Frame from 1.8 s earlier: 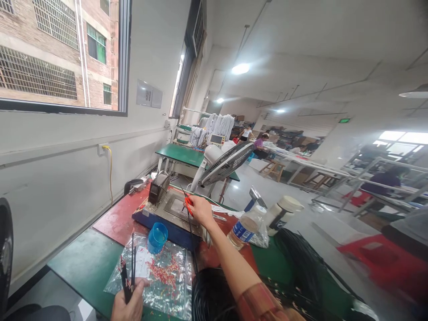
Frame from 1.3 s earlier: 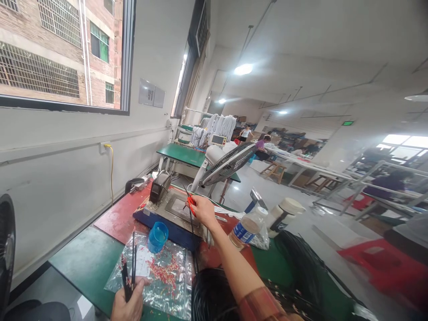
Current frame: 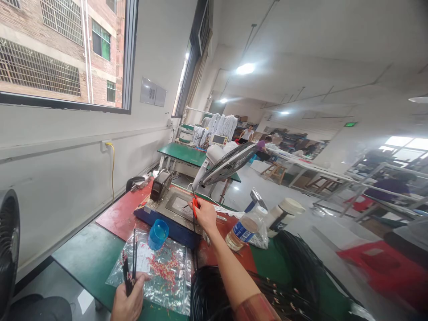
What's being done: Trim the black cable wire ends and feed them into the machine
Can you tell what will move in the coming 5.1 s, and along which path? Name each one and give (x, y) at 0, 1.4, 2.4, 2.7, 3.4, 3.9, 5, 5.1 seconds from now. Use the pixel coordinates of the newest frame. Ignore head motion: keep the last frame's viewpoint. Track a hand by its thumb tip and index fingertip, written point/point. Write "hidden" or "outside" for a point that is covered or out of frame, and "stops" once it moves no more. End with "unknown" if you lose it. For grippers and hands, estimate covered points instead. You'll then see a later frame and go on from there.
red-handled scissors: (195, 204) (279, 286) (174, 285) (174, 284) (165, 300) (163, 296) (174, 289) (174, 288)
bunch of black cables: (129, 278) (130, 308) (135, 307) (138, 296) (124, 291) (127, 285) (140, 298) (141, 298)
single black cable: (195, 235) (268, 269) hidden hidden hidden hidden hidden hidden
single black cable: hidden hidden (158, 303) (154, 296) (140, 299) (140, 290) (157, 303) (158, 303)
left hand: (143, 276)/(146, 280) (145, 302)/(143, 296) (155, 298)/(157, 308) (162, 293)/(160, 300) (148, 281)/(144, 282) (149, 277)/(144, 278) (161, 294)/(159, 305) (161, 295)/(160, 303)
right hand: (191, 202)/(193, 208) (269, 272)/(268, 273) (162, 283)/(161, 290) (160, 281)/(163, 288) (152, 306)/(172, 303) (152, 302)/(165, 304) (163, 282)/(164, 303) (162, 281)/(163, 301)

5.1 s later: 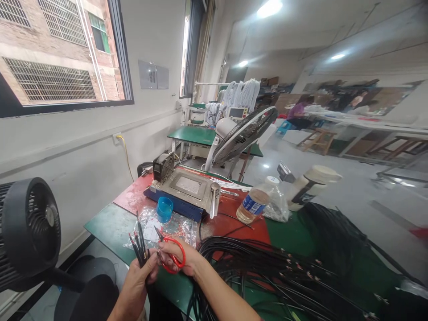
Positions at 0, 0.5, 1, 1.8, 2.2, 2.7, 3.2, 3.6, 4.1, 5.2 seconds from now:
left hand: (157, 252)/(159, 259) (155, 251)/(160, 262) (154, 251)/(156, 266) (157, 253)/(156, 270) (154, 250)/(155, 265) (153, 251)/(156, 267) (154, 253)/(154, 271) (155, 256)/(154, 275) stops
right hand: (159, 242)/(162, 258) (158, 243)/(163, 261) (155, 254)/(162, 262) (157, 246)/(162, 262) (156, 248)/(160, 263) (155, 247)/(160, 263) (158, 244)/(162, 265) (158, 250)/(164, 270) (159, 254)/(165, 272) (158, 254)/(162, 266)

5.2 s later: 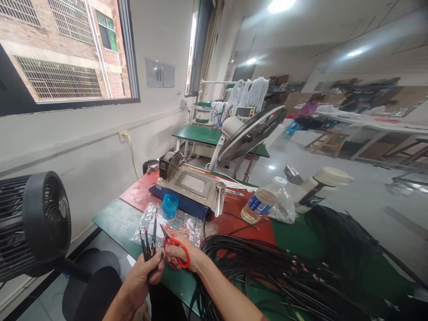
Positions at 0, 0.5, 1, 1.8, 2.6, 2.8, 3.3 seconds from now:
red-handled scissors: (174, 247) (173, 250) (157, 266) (184, 200) (179, 203) stops
bunch of black cables: (148, 251) (140, 251) (140, 258) (139, 239) stops
single black cable: (162, 256) (152, 255) (151, 257) (177, 230) stops
left hand: (161, 249)/(161, 269) (155, 244)/(154, 244) (153, 244)/(154, 248) (148, 233)/(155, 236) stops
right hand: (165, 248)/(168, 260) (159, 246)/(163, 249) (156, 267)/(151, 264) (176, 196)/(179, 201) (176, 200)/(180, 206) (177, 199)/(180, 205) (178, 197)/(181, 202)

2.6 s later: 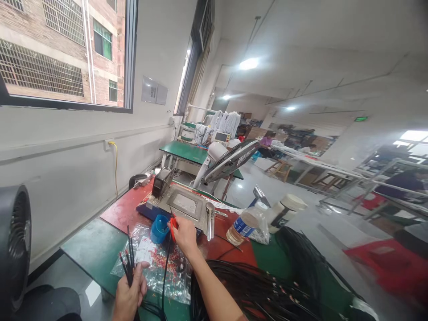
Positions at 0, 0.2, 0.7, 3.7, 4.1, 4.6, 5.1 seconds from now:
red-handled scissors: (173, 226) (172, 224) (174, 223) (195, 196) (194, 197) (197, 197) (199, 197)
single black cable: (167, 260) (166, 259) (169, 259) (196, 229) stops
right hand: (171, 222)/(173, 229) (171, 221)/(174, 227) (174, 219)/(176, 225) (195, 197)/(195, 200) (194, 197)/(194, 201) (195, 196)/(197, 200) (196, 197)/(199, 201)

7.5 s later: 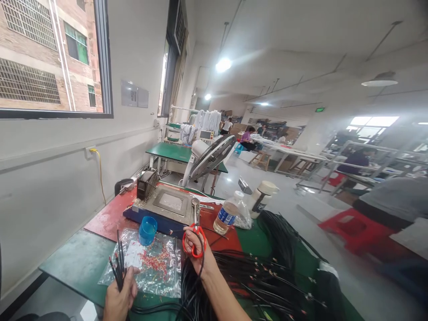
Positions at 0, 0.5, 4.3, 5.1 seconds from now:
red-handled scissors: (195, 239) (260, 272) (174, 266) (164, 288)
left hand: (135, 269)/(138, 273) (127, 265)/(133, 259) (141, 270)/(140, 274) (145, 272)/(145, 277)
right hand: (187, 231)/(185, 230) (265, 267)/(259, 268) (157, 274)/(163, 273) (153, 295)/(172, 289)

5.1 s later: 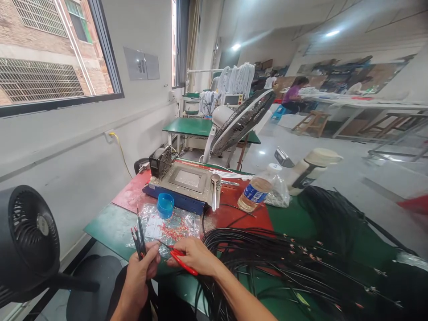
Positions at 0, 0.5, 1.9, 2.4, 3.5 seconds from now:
red-handled scissors: (179, 259) (179, 257) (182, 249) stops
bunch of black cables: (141, 249) (143, 245) (150, 254) (150, 255) (152, 257)
single black cable: (157, 250) (157, 248) (167, 255) (167, 255) (171, 259)
left hand: (158, 244)/(160, 247) (160, 241)/(161, 246) (168, 250)/(170, 262) (167, 250)/(169, 264) (168, 253)/(170, 267)
right hand: (167, 263)/(186, 260) (169, 258)/(187, 258) (170, 241)/(172, 259) (169, 243)/(174, 258) (171, 248)/(177, 259)

